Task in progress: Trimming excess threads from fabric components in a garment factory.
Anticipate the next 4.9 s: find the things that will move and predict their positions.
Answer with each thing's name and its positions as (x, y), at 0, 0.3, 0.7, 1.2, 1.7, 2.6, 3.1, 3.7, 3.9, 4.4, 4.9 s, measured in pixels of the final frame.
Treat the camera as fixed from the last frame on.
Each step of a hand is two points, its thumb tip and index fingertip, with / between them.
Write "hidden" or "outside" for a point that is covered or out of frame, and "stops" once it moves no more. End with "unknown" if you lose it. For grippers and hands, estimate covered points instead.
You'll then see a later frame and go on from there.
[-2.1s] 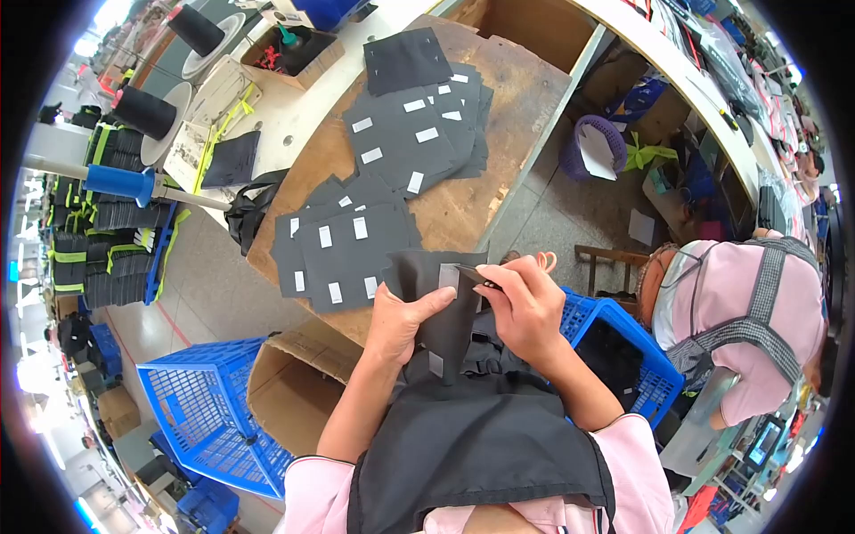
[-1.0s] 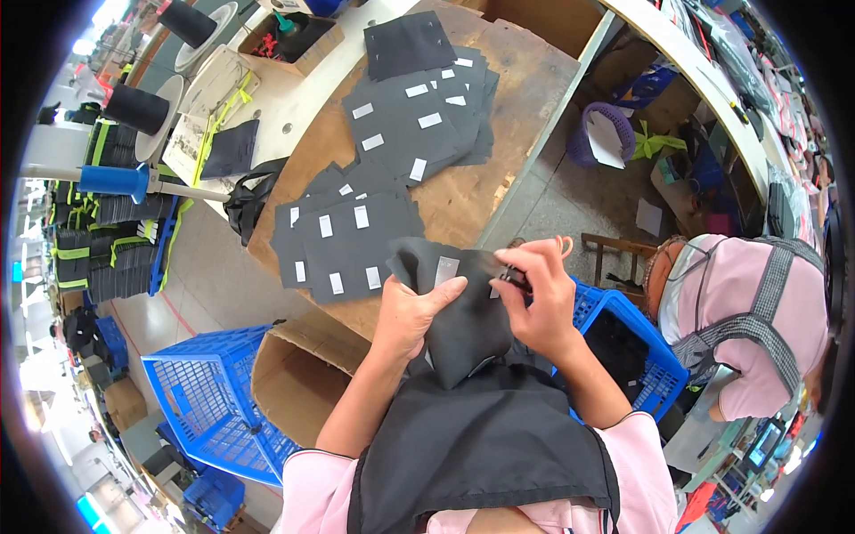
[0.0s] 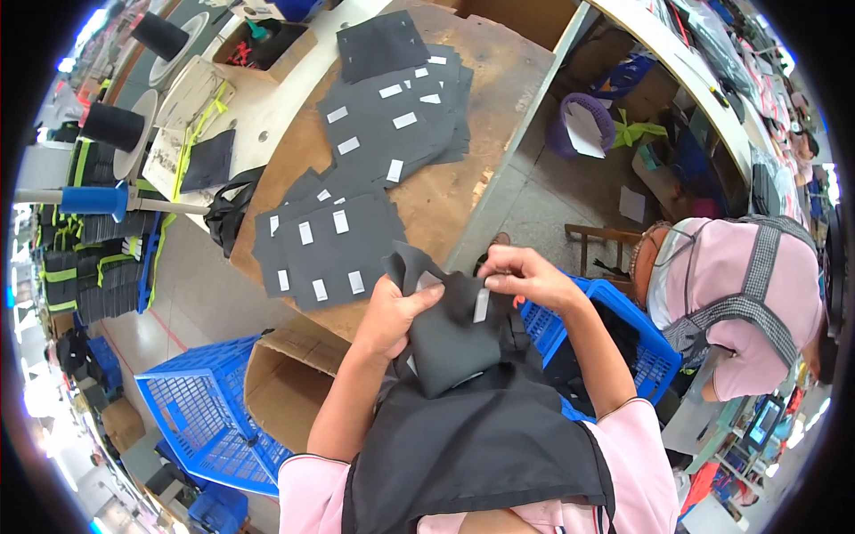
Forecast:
thread snips with orange loop: (502, 275) (502, 267) (497, 301) (479, 293) (482, 290) (501, 249) (504, 275) (494, 275) (512, 286) (511, 274) (496, 288)
dark gray fabric panel with patches: (452, 327) (457, 324) (446, 314) (447, 315) (447, 315) (480, 274) (458, 309) stops
left hand: (449, 291)/(451, 275) (445, 288)/(436, 263) (447, 276)/(428, 265) (447, 279)/(430, 267) (450, 278)/(430, 263) (475, 311)/(469, 260) (470, 289)/(466, 269) (469, 294)/(464, 273) (469, 295)/(465, 275) (450, 273)/(452, 269) (440, 271)/(438, 264)
right hand: (487, 288)/(485, 286) (481, 275)/(490, 278) (498, 309)/(502, 287) (486, 306)/(488, 285) (491, 300)/(490, 283) (485, 272)/(479, 262) (494, 287)/(504, 259) (493, 286)/(500, 265) (502, 291)/(512, 270) (497, 293)/(493, 277) (490, 297)/(498, 273)

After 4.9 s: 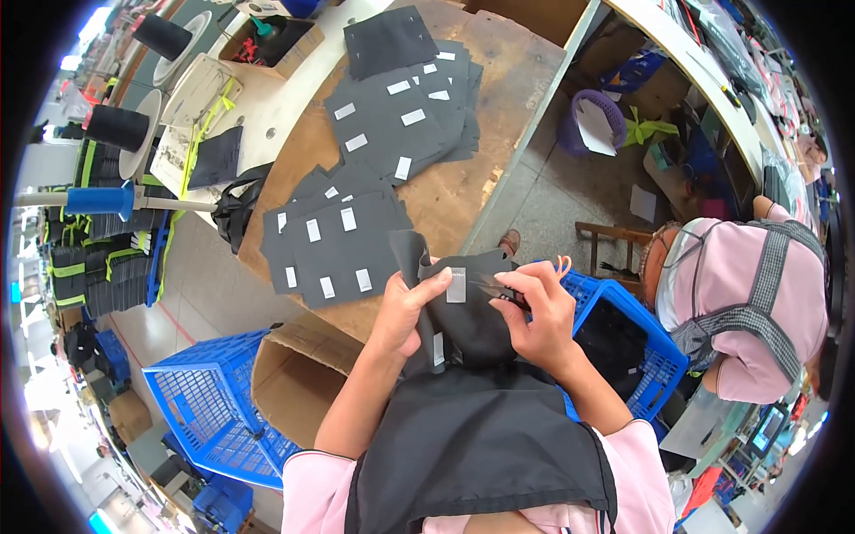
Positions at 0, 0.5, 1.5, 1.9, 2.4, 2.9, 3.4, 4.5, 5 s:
thread snips with orange loop: (502, 291) (482, 283) (461, 122) (540, 192) (566, 221) (480, 271) (478, 277) (532, 244) (484, 269)
dark gray fabric panel with patches: (462, 315) (460, 319) (341, 260) stops
dark gray fabric panel with patches: (381, 115) (381, 115) (388, 109) (441, 156) (437, 311) (431, 326) (432, 326) (442, 318) (441, 320)
left hand: (446, 273)/(444, 266) (439, 278)/(443, 266) (341, 259)/(294, 246) (403, 203)/(354, 146) (458, 272)/(450, 249) (458, 289)/(450, 260) (465, 293)/(455, 266) stops
right hand: (496, 299)/(504, 276) (487, 293)/(491, 272) (449, 131)/(464, 126) (516, 215)/(538, 198) (542, 215)/(554, 201) (478, 280)/(479, 261) (480, 283)/(483, 265) (488, 251)/(490, 254) (496, 280)/(493, 258)

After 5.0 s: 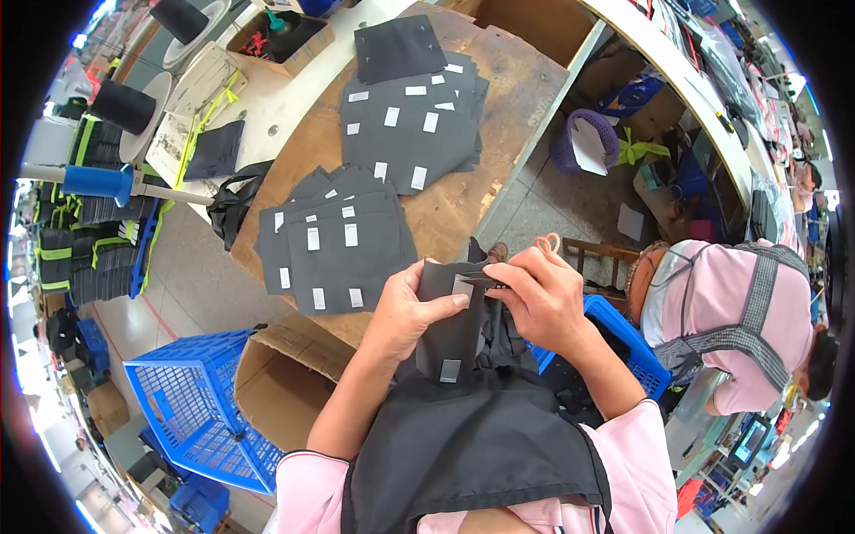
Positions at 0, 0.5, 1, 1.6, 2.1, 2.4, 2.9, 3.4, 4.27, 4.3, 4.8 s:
thread snips with orange loop: (486, 280) (488, 283) (517, 271) (488, 285) (489, 284) (505, 283) (534, 258) (501, 284) (496, 287) (493, 285) (485, 288)
dark gray fabric panel with patches: (449, 328) (455, 329) (480, 327) (468, 323) (468, 324) (466, 323) (450, 232) (443, 342) (446, 334) stops
left hand: (465, 298)/(457, 278) (473, 301)/(465, 279) (456, 282)/(462, 268) (450, 289)/(450, 282) (455, 294)/(455, 286) (452, 290)/(450, 282) (391, 278)/(363, 234) (477, 318)/(475, 275) (464, 298)/(455, 275) (464, 299)/(456, 275) (449, 289)/(463, 279)
right hand: (496, 292)/(496, 270) (501, 297)/(498, 274) (501, 287)/(502, 282) (492, 296)/(492, 276) (499, 299)/(499, 280) (499, 286)/(502, 269) (509, 266)/(512, 269) (476, 299)/(481, 290) (491, 297)/(493, 277) (495, 292)/(497, 274) (502, 296)/(496, 281)

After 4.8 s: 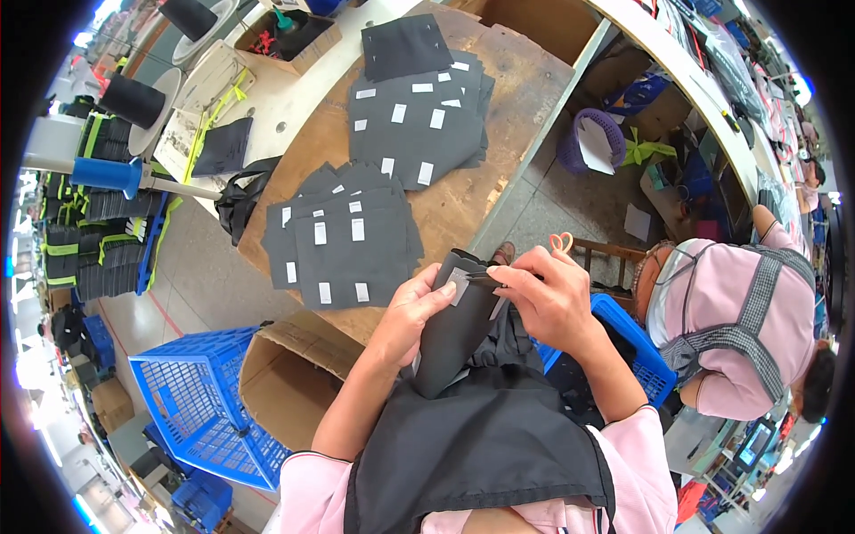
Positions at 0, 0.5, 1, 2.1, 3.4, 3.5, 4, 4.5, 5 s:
thread snips with orange loop: (489, 280) (515, 276) (487, 281) (482, 287) (453, 126) (458, 123) (549, 211) (486, 279) (516, 274)
dark gray fabric panel with patches: (452, 327) (453, 325) (450, 324) (449, 323) (346, 251) stops
dark gray fabric panel with patches: (412, 143) (412, 143) (412, 143) (412, 143) (417, 144) (419, 142) (473, 274) (440, 295) (433, 327)
left hand: (454, 280)/(468, 272) (458, 280)/(467, 277) (457, 277)/(465, 275) (450, 290)/(451, 276) (355, 254)/(318, 219) (359, 245)/(320, 208) (452, 255)/(456, 234) (458, 285)/(456, 272) (453, 295)/(455, 286)
right hand: (506, 289)/(500, 273) (500, 296)/(505, 270) (493, 295)/(495, 272) (486, 297)/(489, 274) (456, 137)/(464, 119) (464, 134)/(469, 121) (524, 232)/(520, 220) (488, 288)/(487, 264) (497, 275)/(501, 257)

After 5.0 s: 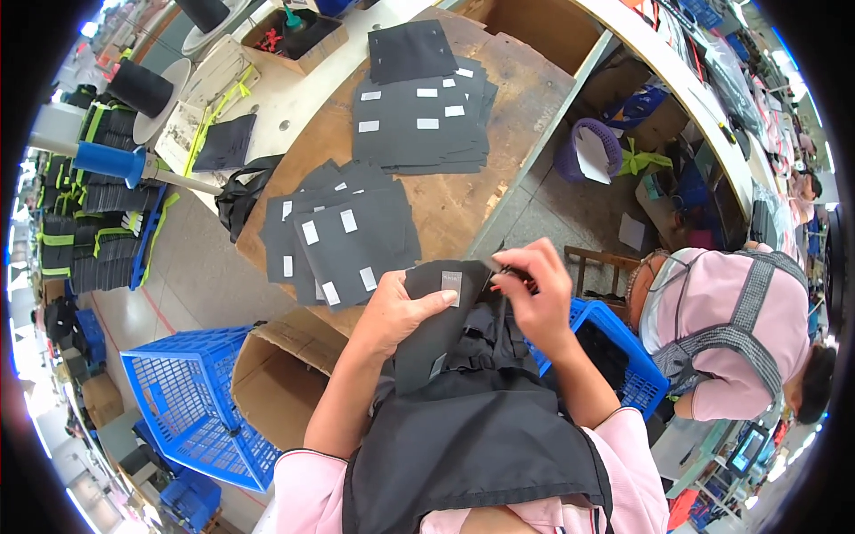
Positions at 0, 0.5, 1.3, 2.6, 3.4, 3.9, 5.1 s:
thread snips with orange loop: (516, 275) (504, 253) (497, 291) (511, 289) (516, 262) (496, 285) (516, 289)
dark gray fabric panel with patches: (436, 324) (447, 317) (461, 328) (443, 242) (448, 312) (453, 324) (454, 332)
left hand: (454, 294)/(456, 286) (460, 279)/(459, 268) (454, 285)/(454, 279) (413, 249)/(401, 226) (469, 283)/(466, 269) (467, 288)/(462, 270) (465, 298)/(463, 280)
right hand: (497, 276)/(502, 259) (475, 279)/(478, 272) (502, 297)/(504, 279) (495, 284)/(482, 291) (493, 269)/(508, 240) (490, 296)/(499, 270) (503, 294)/(507, 276)

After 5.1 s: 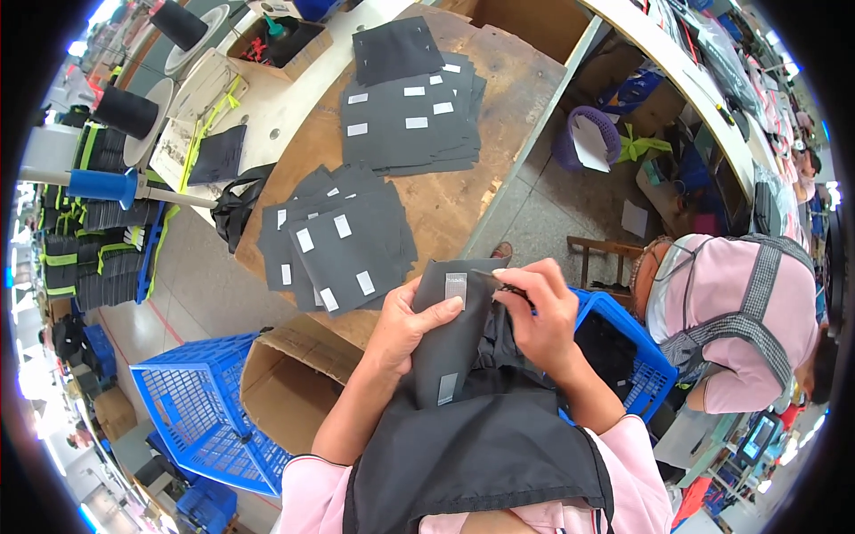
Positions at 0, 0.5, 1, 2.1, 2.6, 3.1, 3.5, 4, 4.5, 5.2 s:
thread snips with orange loop: (512, 288) (500, 266) (489, 291) (458, 139) (540, 251) (524, 280) (516, 280) (525, 281) (518, 273) (507, 294)
dark gray fabric panel with patches: (449, 335) (460, 325) (460, 327) (352, 251) stops
dark gray fabric panel with patches: (389, 111) (389, 111) (389, 111) (396, 121) (481, 317) (481, 318) (475, 325) (480, 325) (466, 332) (459, 329)
left hand: (460, 300)/(459, 281) (432, 266)/(439, 261) (449, 281)/(435, 272) (360, 224)/(306, 185) (471, 289)/(482, 247) (474, 277)/(460, 252) (467, 290)/(461, 254) (478, 292)/(471, 256) (467, 297)/(464, 273) (475, 296)/(455, 266)
right hand: (500, 293)/(502, 275) (480, 285)/(489, 285) (491, 301)/(495, 279) (448, 150)/(461, 146) (520, 275)/(536, 263) (517, 290)/(528, 269) (511, 289)/(521, 270) (515, 290)/(522, 274) (490, 277)/(499, 261) (507, 299)/(510, 281)

